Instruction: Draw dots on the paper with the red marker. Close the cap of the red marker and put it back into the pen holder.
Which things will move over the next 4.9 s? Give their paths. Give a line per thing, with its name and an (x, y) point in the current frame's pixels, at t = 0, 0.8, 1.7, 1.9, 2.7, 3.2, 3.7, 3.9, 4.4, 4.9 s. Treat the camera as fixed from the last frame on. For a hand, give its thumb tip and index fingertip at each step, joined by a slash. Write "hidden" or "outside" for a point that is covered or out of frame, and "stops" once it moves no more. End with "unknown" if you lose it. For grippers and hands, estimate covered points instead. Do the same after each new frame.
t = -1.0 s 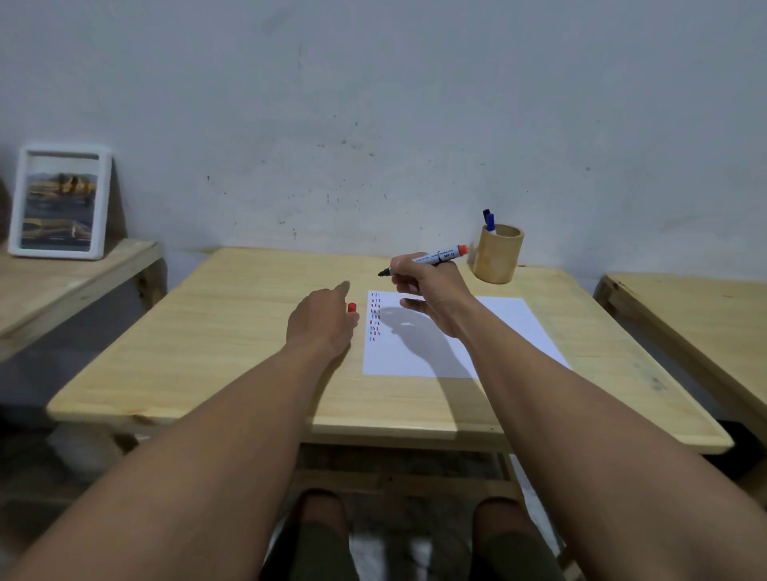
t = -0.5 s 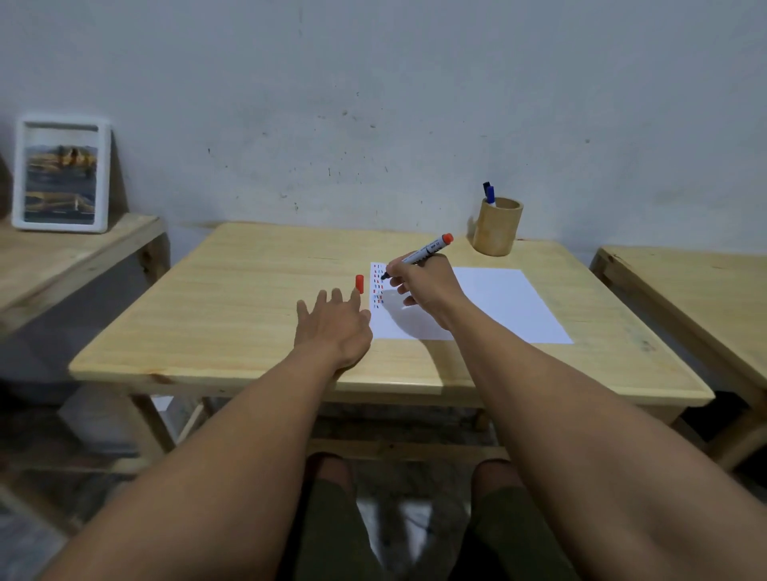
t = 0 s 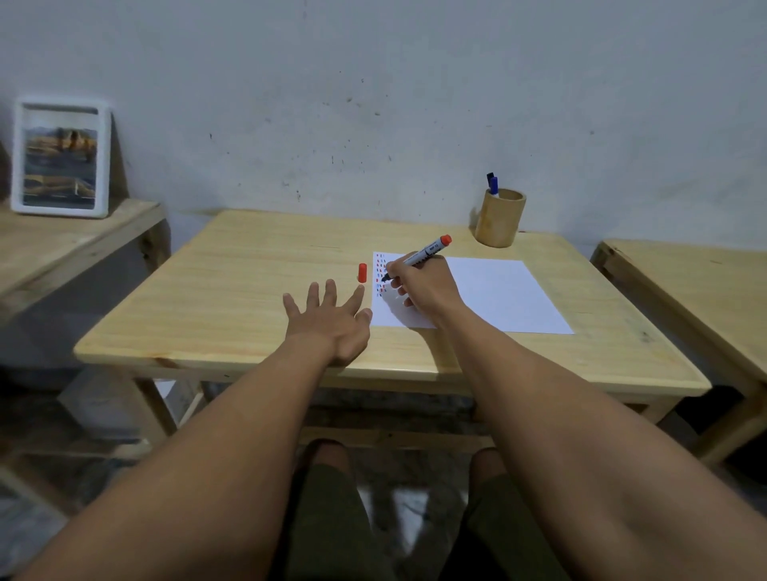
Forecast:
red marker: (418, 258) (414, 266) (422, 261) (419, 256) (433, 233) (449, 207) (453, 204) (450, 203) (447, 200) (493, 200)
red marker cap: (362, 272) (362, 272) (362, 272) (362, 272) (359, 238) (393, 199) (407, 197) (406, 194) (430, 172) (485, 157)
left hand: (364, 307)/(358, 280) (365, 308)/(363, 282) (366, 308)/(363, 282) (358, 301)/(349, 282) (351, 247)/(357, 233) (389, 189)/(388, 183) (400, 189)/(405, 185) (398, 188)/(404, 181) (431, 163)/(433, 156) (474, 162)/(472, 146)
right hand: (393, 266)/(392, 275) (394, 277)/(398, 290) (400, 270)/(401, 285) (390, 262)/(400, 269) (429, 228)/(421, 237) (446, 201)/(441, 208) (448, 196)/(447, 201) (445, 196)/(455, 204) (453, 208)/(449, 206) (493, 197)/(491, 193)

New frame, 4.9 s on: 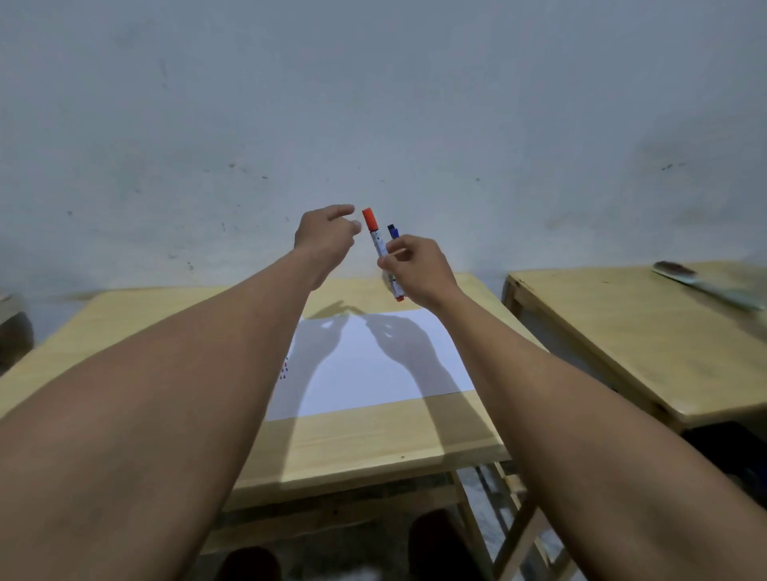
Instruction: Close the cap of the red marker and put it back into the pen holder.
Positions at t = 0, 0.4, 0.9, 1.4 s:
red marker: (386, 260) (420, 219) (414, 224) (410, 242)
red marker cap: (370, 219) (420, 181) (417, 193) (409, 225)
left hand: (358, 226)/(357, 208) (384, 249)/(363, 232) (413, 268)/(396, 250) (412, 268)/(396, 249)
right hand: (385, 258)/(384, 253) (420, 215)/(420, 209) (414, 220)/(415, 222) (406, 239)/(420, 244)

